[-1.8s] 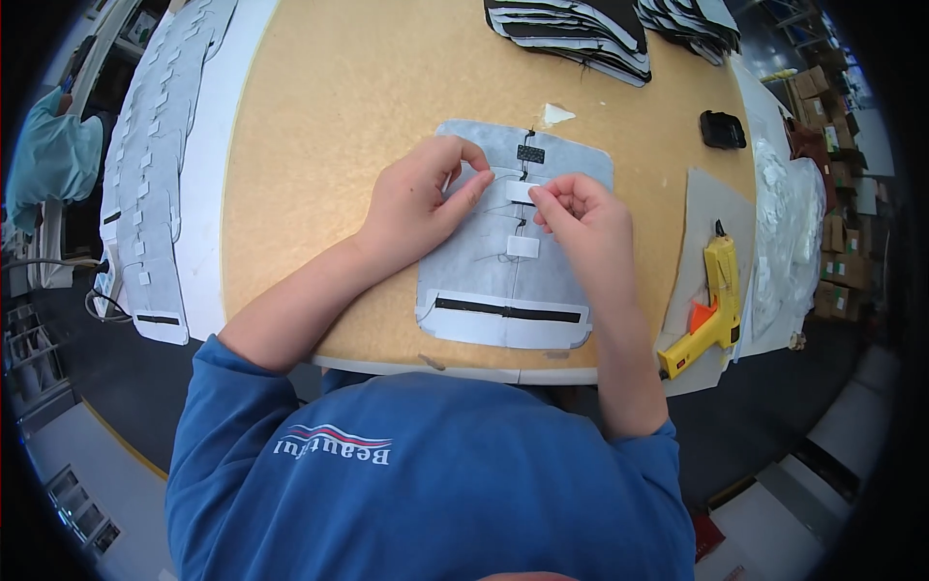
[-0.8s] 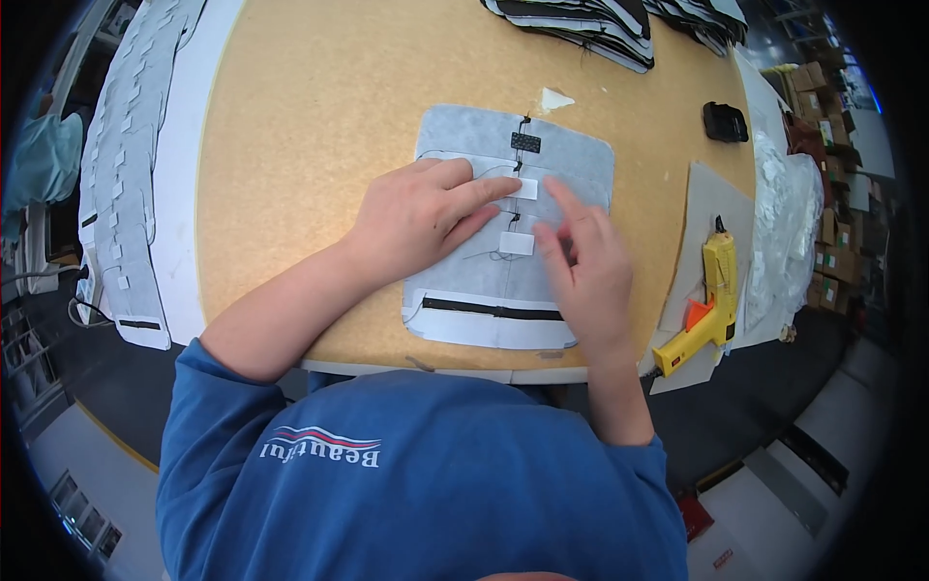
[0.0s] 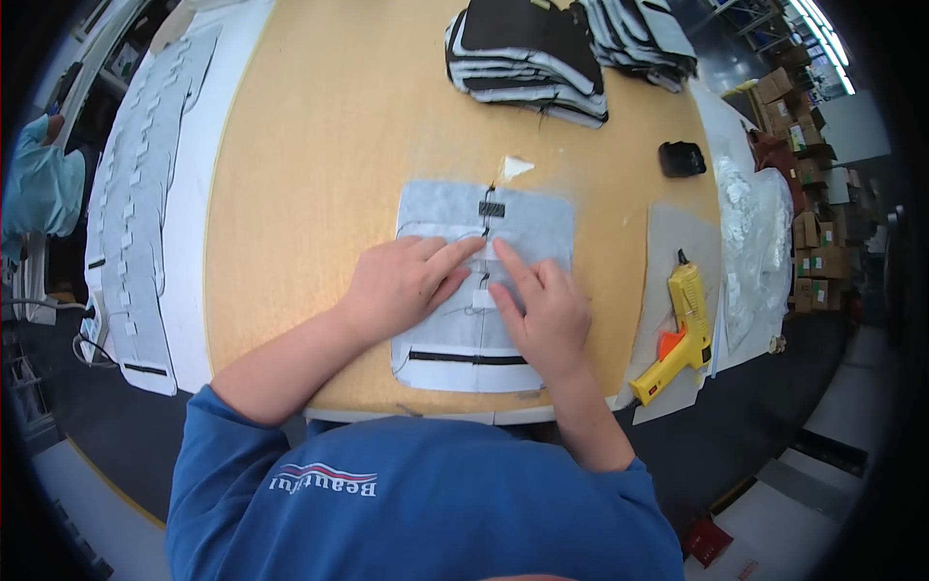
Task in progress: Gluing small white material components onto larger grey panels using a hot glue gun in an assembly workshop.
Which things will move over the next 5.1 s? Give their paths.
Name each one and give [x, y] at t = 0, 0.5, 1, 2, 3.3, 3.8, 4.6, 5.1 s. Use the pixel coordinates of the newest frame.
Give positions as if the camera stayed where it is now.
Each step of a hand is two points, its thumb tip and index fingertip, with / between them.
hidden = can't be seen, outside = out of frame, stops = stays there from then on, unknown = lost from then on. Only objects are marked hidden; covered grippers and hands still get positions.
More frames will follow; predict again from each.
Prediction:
yellow hot glue gun: [690, 325] [690, 325] [683, 316] [769, 360] [594, 268] [596, 267] [607, 262] [609, 268]
left hand: [463, 267]/[482, 247] [461, 260]/[474, 223] [402, 225]/[433, 199] [434, 235]/[441, 227] [433, 239]/[432, 218] stops
right hand: [494, 288]/[498, 253] [554, 279]/[577, 247] [663, 342]/[681, 354] [723, 386]/[735, 342] [586, 314]/[578, 281] [586, 315]/[583, 278] [600, 300]/[590, 279] [604, 307]/[592, 286]

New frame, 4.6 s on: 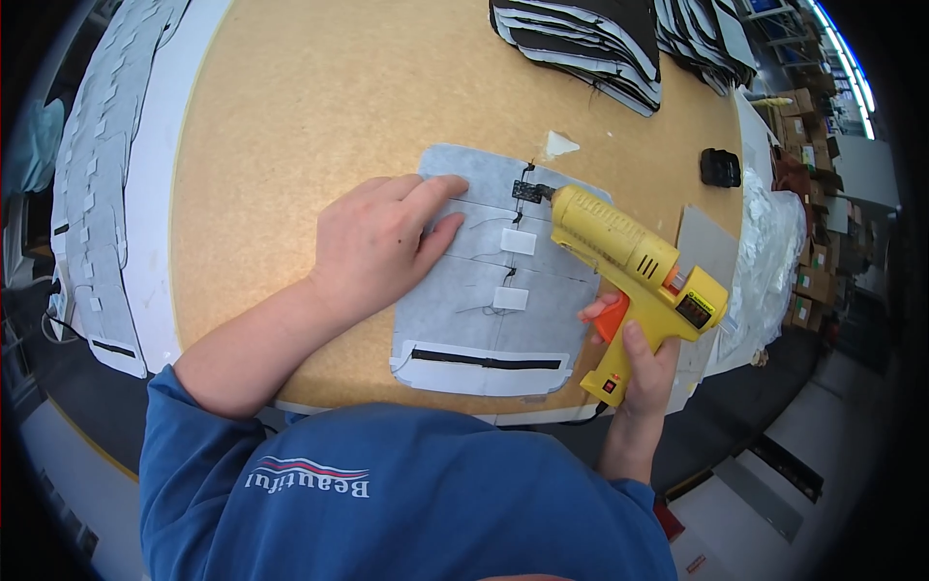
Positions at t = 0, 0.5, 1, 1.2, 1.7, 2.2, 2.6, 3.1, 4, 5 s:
right hand: [630, 318]/[617, 287] [633, 326]/[618, 294] [617, 324]/[615, 280] [613, 317]/[611, 277] [626, 331]/[615, 298] [612, 325]/[608, 286] [620, 318]/[617, 280] [628, 320]/[617, 288] [611, 324]/[608, 285] [631, 326]/[623, 292]

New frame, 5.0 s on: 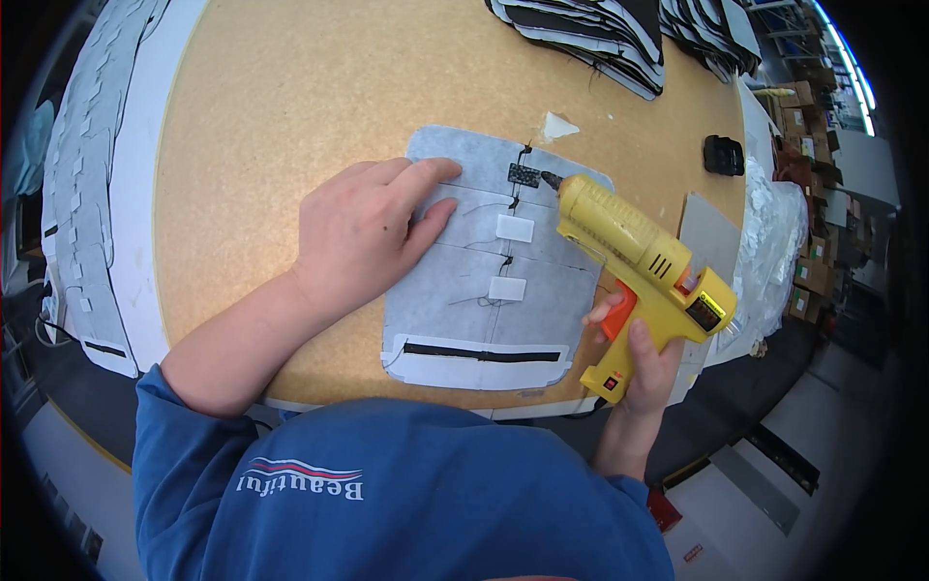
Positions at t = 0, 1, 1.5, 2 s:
yellow hot glue gun: [650, 273] [635, 261] [638, 265] [640, 270]

